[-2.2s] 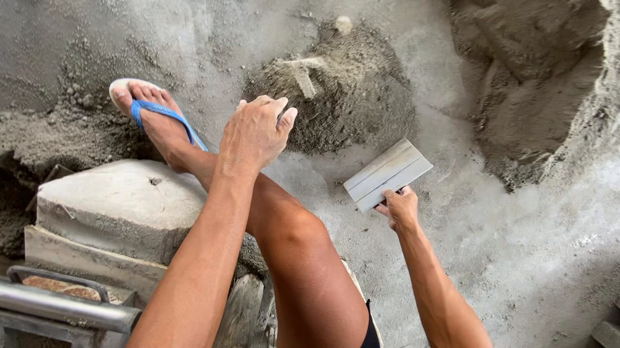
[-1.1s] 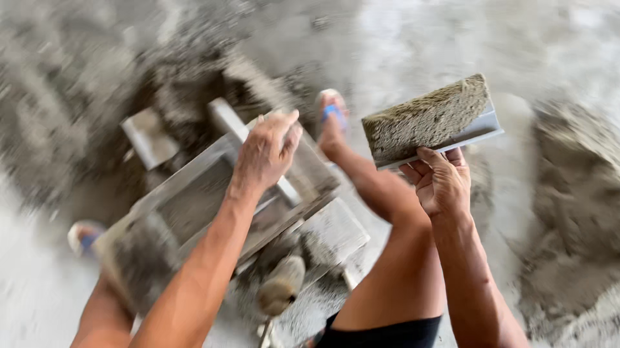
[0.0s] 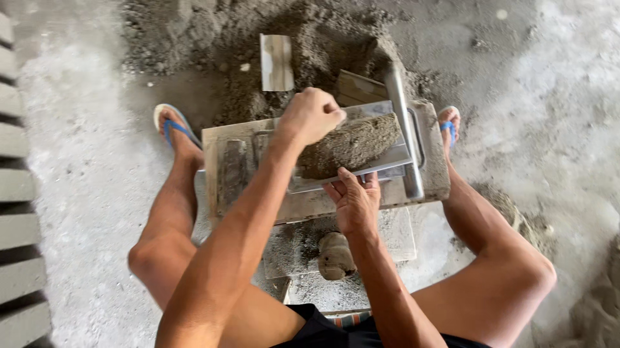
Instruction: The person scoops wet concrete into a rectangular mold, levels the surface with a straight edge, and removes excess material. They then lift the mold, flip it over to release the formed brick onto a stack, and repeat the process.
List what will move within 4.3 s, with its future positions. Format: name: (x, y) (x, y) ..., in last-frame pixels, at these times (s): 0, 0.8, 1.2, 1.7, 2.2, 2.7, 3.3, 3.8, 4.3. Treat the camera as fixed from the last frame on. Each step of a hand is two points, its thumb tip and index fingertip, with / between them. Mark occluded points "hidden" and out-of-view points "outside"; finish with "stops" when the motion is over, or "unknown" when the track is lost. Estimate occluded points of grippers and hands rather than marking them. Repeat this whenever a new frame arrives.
flat grey scraper: (351, 155) (378, 159) (402, 100) (369, 142) (365, 103) (339, 115) (319, 144) (385, 143) (400, 118)
left hand: (340, 121)/(342, 126) (316, 146)/(312, 122) (247, 140)/(252, 113) (307, 142)/(304, 119) (307, 142)/(307, 118) (280, 144)/(282, 118) (225, 151)/(230, 121) (321, 143)/(322, 117) (315, 141)/(316, 117)
right hand: (341, 172)/(355, 166) (366, 179)/(392, 171) (402, 117)/(421, 103) (375, 152)/(400, 122) (366, 105)/(373, 99) (351, 137)/(361, 122) (329, 158)/(343, 162) (393, 153)/(418, 160) (413, 129)/(432, 130)

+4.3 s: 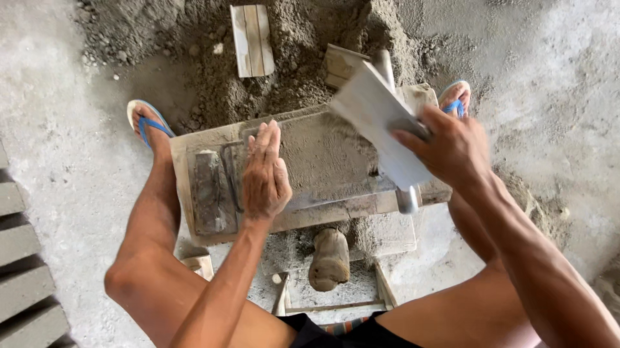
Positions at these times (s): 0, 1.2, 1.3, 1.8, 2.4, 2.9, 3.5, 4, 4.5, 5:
flat grey scraper: (381, 126) (391, 158) (399, 140) (380, 133) outside (562, 236) stops
press lid with block handle: (211, 191) (211, 191) (211, 191) (211, 191) (211, 191) (211, 191) (214, 185) (198, 191) (332, 164) (334, 159)
left hand: (279, 164)/(279, 133) (287, 167)/(287, 136) (285, 166)/(285, 135) (272, 168)/(272, 136) (559, 211)/(577, 215) (516, 174)/(502, 172) (224, 181)/(193, 186) (209, 187)/(184, 192) (353, 191)/(336, 156) (353, 183)/(335, 153)
right hand: (398, 137)/(421, 136) (399, 170)/(426, 171) (406, 156)/(429, 156) (387, 147)/(410, 148) outside (614, 191)/(605, 202) (310, 189)/(309, 181) (449, 175)/(449, 165) (425, 165)/(420, 169) (429, 162)/(421, 160)

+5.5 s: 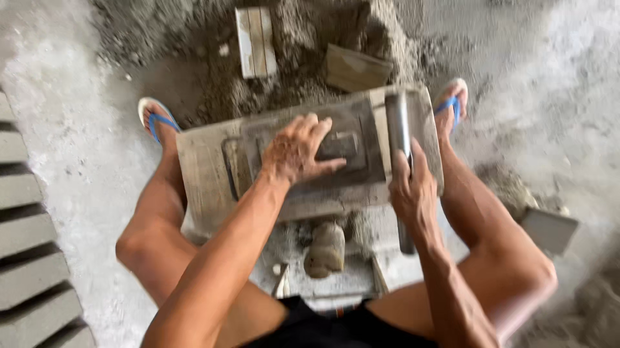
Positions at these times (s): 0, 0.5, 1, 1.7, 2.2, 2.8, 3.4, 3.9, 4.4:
rectangular metal mold with handles: (312, 150) (312, 150) (312, 150) (312, 150) (312, 150) (312, 150) (317, 155) (322, 204) (308, 136)
press lid with block handle: (318, 148) (308, 156) (307, 159) (304, 158) (313, 150) (313, 154) (313, 154) (319, 204) (302, 134)
steel pipe: (403, 169) (319, 195) (324, 182) (328, 188) (323, 193) (373, 193) (409, 134) (406, 143) (406, 143)
left hand: (342, 170)/(327, 128) (299, 191)/(279, 139) (300, 195)/(278, 144) (298, 193)/(278, 143) (301, 193)/(280, 140) (288, 165)/(266, 134) (231, 141)/(235, 152) (235, 206)/(245, 219) (241, 85)/(241, 97)
right hand: (401, 155)/(404, 152) (305, 171)/(307, 191) (303, 158)/(312, 179) (310, 163)/(314, 186) (313, 178)/(317, 196) (371, 174)/(359, 194) (415, 138)/(422, 117) (373, 145)/(371, 142) (394, 123)/(383, 129)

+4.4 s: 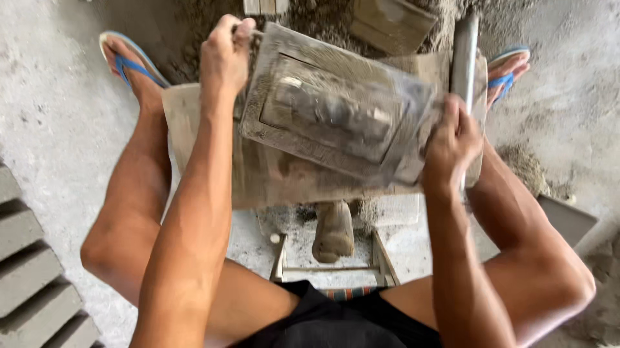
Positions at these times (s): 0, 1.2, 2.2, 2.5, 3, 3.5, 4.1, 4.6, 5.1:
rectangular metal mold with handles: (334, 106) (341, 229) (341, 213) (341, 213) (341, 213) (341, 213) (341, 213) (341, 213) hidden
press lid with block handle: (331, 108) (352, 300) (351, 267) (291, 221) (200, 141) (198, 160) (198, 160) hidden hidden
fresh concrete brick: hidden (343, 260) (343, 260) (343, 260) (343, 260) (343, 260) (345, 246) hidden hidden
left hand: (247, 26)/(244, 41) (279, 206)/(286, 198) (368, 310)/(365, 277) (305, 252)/(282, 224) (218, 151)/(186, 152) (254, 227)/(280, 219) (259, 220)/(298, 218) unknown
right hand: (454, 104)/(437, 109) (410, 211)/(405, 220) (408, 333)/(398, 310) (323, 266)/(306, 242) (203, 139)/(185, 138) (438, 231)/(420, 222) (398, 216)/(383, 229) unknown

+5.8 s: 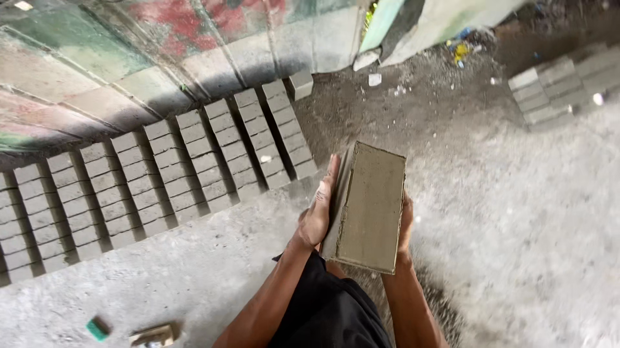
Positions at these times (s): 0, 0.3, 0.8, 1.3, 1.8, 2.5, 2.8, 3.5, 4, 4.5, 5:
fresh concrete brick: (368, 207) (382, 57) (345, 62) (316, 94) (312, 99) (315, 101) (314, 100) (306, 97) stops
dark rectangular base plate: hidden hidden hidden (325, 112) (316, 111) (320, 114) (319, 113) (323, 121) (333, 130) (296, 214) (144, 329)
left hand: (323, 183)/(337, 161) (325, 74)/(331, 49) (330, 72)/(323, 66) (308, 111)/(304, 107) (295, 100)/(295, 101) (298, 104)/(295, 102) (298, 105)/(295, 103) (309, 122)/(310, 124) (306, 149)/(309, 147) (301, 283)/(302, 282) outside
right hand: (387, 176)/(369, 193) (398, 35)/(366, 60) (366, 79)/(358, 76) (323, 90)/(317, 92) (321, 91)/(314, 102) (324, 108)/(329, 106) (323, 92)/(321, 103) (328, 116)/(324, 121) (339, 110)/(336, 106) (308, 183)/(305, 171) (131, 303)/(125, 293)

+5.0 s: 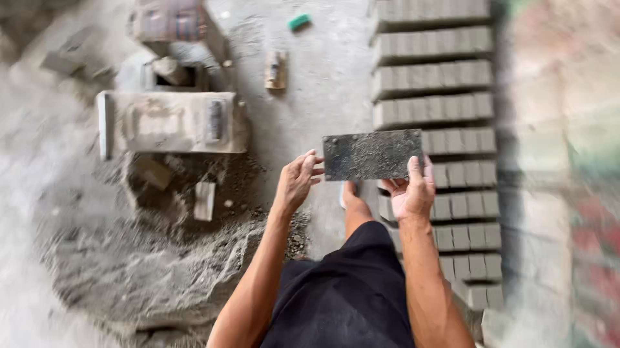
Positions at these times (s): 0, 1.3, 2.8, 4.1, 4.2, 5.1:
dark rectangular base plate: (373, 155) (272, 34) (133, 264) (132, 272) (144, 270) (154, 274)
green scrub brush: (299, 21) (295, 19) (63, 288) (97, 318) (89, 303) (136, 259)
left hand: (311, 163)/(315, 156) (268, 39)/(266, 45) (146, 269)/(148, 268) (130, 292)/(149, 278) (152, 291)/(168, 277) (173, 268)/(183, 256)
right hand: (413, 160)/(419, 151) (303, 27)/(296, 19) (84, 277)/(96, 268) (106, 300)/(116, 305) (91, 293)/(99, 296) (163, 237)/(149, 244)

